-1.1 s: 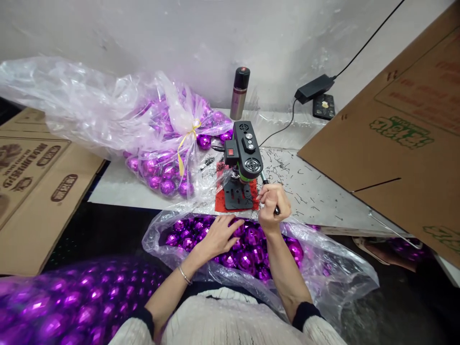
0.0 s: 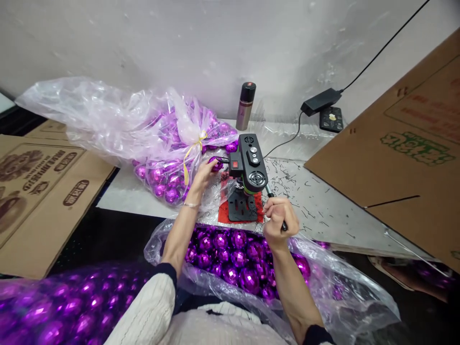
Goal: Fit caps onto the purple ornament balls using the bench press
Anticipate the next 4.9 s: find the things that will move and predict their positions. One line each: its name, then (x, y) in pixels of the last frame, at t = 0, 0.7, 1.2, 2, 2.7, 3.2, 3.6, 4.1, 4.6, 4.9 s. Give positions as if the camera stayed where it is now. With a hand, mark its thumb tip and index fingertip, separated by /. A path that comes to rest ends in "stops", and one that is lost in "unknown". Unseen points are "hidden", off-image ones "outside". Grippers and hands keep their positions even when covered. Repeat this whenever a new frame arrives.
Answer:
purple ornament ball: (216, 164) (241, 198) (244, 200) (243, 200) (237, 223) hidden hidden hidden hidden hidden
purple ornament ball: hidden hidden hidden hidden hidden hidden (198, 181) (224, 193) (240, 197) (241, 200)
left hand: (219, 160)/(218, 160) (247, 206)/(238, 191) (250, 209)/(241, 191) (250, 208)/(242, 191) (243, 231)/(241, 209) (196, 185)/(196, 174) (204, 185)/(198, 172) (227, 191)/(222, 187) (246, 205)/(237, 190) (249, 207)/(240, 192)
right hand: (274, 206)/(264, 217) (276, 202)/(265, 213) (271, 209)/(263, 218) (269, 219)/(258, 222) (275, 202)/(265, 214) (272, 207)/(262, 217) stops

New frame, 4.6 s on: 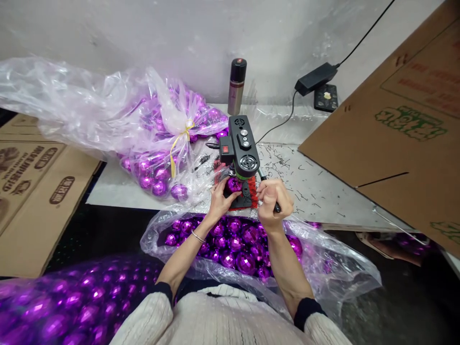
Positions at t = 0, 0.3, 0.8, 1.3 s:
black press lever handle: (271, 195) (269, 196) (266, 201) (263, 201)
right hand: (267, 188)/(257, 199) (264, 190)/(256, 200) (262, 199)/(253, 205) (260, 204)/(251, 207)

